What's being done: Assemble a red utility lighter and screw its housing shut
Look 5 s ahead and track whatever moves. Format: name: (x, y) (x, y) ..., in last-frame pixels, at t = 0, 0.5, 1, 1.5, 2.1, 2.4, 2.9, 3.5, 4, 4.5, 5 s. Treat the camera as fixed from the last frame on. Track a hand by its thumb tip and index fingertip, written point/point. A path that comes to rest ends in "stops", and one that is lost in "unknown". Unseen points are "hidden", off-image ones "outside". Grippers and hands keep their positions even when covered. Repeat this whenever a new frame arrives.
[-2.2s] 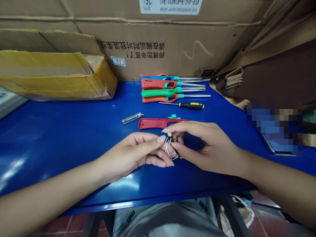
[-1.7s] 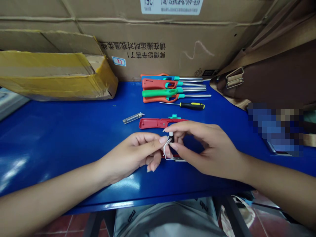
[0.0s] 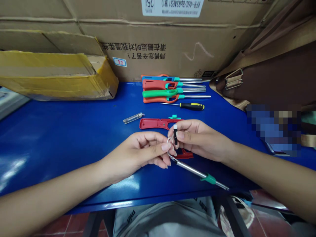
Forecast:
metal lighter nozzle with white wires and black igniter: (189, 168) (189, 170) (189, 168) (186, 162) (174, 136) (174, 135) (170, 142) (170, 143) (180, 147) (180, 147) (175, 149)
red lighter housing half: (182, 155) (182, 155) (182, 155) (182, 155) (182, 155) (182, 155) (182, 155) (182, 155) (182, 155) (182, 155) (160, 153)
left hand: (176, 146)/(175, 152) (176, 144)/(176, 155) (174, 146)/(172, 154) (173, 140)/(171, 147) (166, 137)/(167, 135) (158, 138)/(153, 139) (165, 147)/(169, 141) (164, 148)/(169, 146) (170, 152)/(172, 151) (169, 153)/(172, 152) (168, 158)/(174, 151)
right hand: (175, 136)/(171, 139) (179, 140)/(177, 141) (181, 144)/(179, 144) (176, 130)/(166, 127) (182, 141)/(179, 144) (181, 137)/(179, 142) (174, 143)/(178, 155) (168, 147)/(170, 152) (169, 154)/(177, 157) (169, 156)/(175, 156) (174, 153)/(179, 154)

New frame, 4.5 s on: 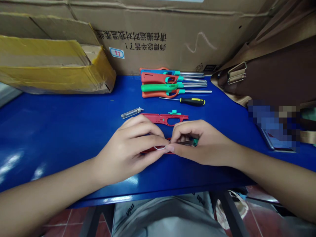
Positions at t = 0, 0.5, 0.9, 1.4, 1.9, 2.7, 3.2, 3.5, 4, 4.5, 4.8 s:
metal lighter nozzle with white wires and black igniter: (180, 143) (175, 144) (179, 139) (176, 133) (170, 135) (171, 135) (171, 135) (171, 136) (170, 136) (169, 138) (169, 140)
red lighter housing half: (154, 149) (158, 149) (158, 144) (152, 138) (147, 136) (148, 136) (148, 136) (149, 136) (149, 138) stops
left hand: (168, 148)/(171, 147) (167, 153)/(173, 146) (152, 149)/(159, 133) (145, 145)/(149, 135) (137, 140)/(141, 131) (139, 138)/(145, 131) (140, 140)/(145, 131) (142, 141)/(148, 131) (145, 143)/(150, 133) (149, 141)/(152, 136) (150, 142)/(154, 136)
right hand: (168, 151)/(174, 152) (173, 149)/(178, 150) (181, 141)/(187, 142) (179, 135)/(185, 137) (173, 135)/(177, 140) (176, 134)/(173, 138) (176, 134)/(174, 139) (175, 133)/(176, 138) (175, 134)/(176, 137) (169, 142)/(164, 140) (170, 144)/(167, 143)

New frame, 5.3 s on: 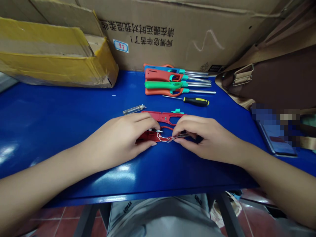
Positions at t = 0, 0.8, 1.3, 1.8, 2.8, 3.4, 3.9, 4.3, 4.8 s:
right hand: (179, 139)/(174, 140) (180, 138)/(174, 141) (178, 139)/(176, 139) (179, 138)/(176, 141) (177, 140)/(178, 141) (184, 139)/(180, 142) (181, 140)/(179, 144) (187, 141)/(184, 139) (184, 134)/(187, 137)

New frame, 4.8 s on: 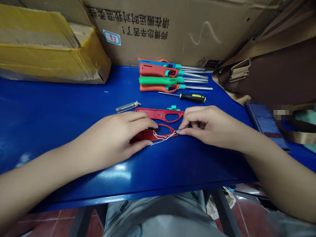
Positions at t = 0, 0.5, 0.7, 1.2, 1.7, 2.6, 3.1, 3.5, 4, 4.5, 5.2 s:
metal lighter nozzle with white wires and black igniter: (173, 134) (174, 133) (173, 134) (173, 134) (171, 135) (167, 135) (162, 137) (163, 137) (161, 137) stops
red lighter housing half: (149, 135) (149, 134) (149, 135) (148, 136) (155, 136) (159, 130) stops
left hand: (151, 139)/(158, 130) (150, 139)/(157, 129) (151, 139)/(157, 129) (151, 139)/(155, 135) (160, 141)/(163, 137) (159, 138)/(157, 140) (161, 135)/(159, 139) (161, 135)/(156, 141) (159, 136)/(157, 142) (161, 135)/(154, 143) (161, 135)/(153, 145)
right hand: (180, 131)/(183, 134) (181, 131)/(181, 135) (179, 133)/(182, 136) (177, 132)/(184, 137) (178, 131)/(177, 136) (172, 138)/(162, 138) (167, 137)/(165, 143) (166, 137)/(164, 142) (164, 134)/(165, 138) (166, 134)/(168, 140) (164, 135)/(163, 141)

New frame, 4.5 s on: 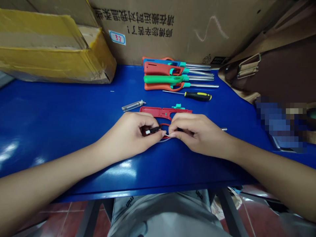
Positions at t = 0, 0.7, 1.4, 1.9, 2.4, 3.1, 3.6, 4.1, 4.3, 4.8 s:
left hand: (166, 134)/(159, 141) (166, 134)/(158, 142) (164, 129)/(162, 131) (163, 135)/(160, 138) (158, 137)/(158, 139) (156, 138)/(160, 141) (159, 139)/(165, 140) stops
right hand: (171, 132)/(173, 139) (169, 133)/(168, 139) (171, 136)/(168, 133) (174, 141)/(173, 144) (173, 134)/(170, 136) (173, 136)/(167, 139) (174, 137)/(169, 138) (174, 136)/(172, 139) (174, 136)/(171, 137) (170, 140)/(167, 140)

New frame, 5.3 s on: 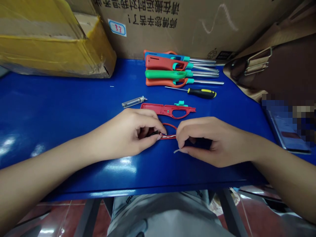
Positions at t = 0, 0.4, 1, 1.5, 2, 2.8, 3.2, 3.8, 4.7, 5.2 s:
metal lighter nozzle with white wires and black igniter: (171, 136) (170, 137) (169, 137) (168, 137) (168, 138) (167, 139) (167, 139) (166, 140) (162, 138) (161, 139)
left hand: (159, 137)/(166, 138) (152, 141)/(165, 134) (153, 140)/(165, 134) (156, 141)/(165, 133) (156, 142)/(166, 135) (157, 141)/(167, 139) (159, 141)/(168, 138) (151, 141)/(162, 136) (155, 131)/(160, 137) (157, 129)/(161, 134)
right hand: (182, 151)/(182, 153) (172, 155)/(162, 138) (171, 145)/(162, 139) (172, 142)/(161, 139) (171, 141)/(162, 139) (171, 141)/(162, 140) (172, 142)/(162, 140) (172, 143)/(162, 142) stops

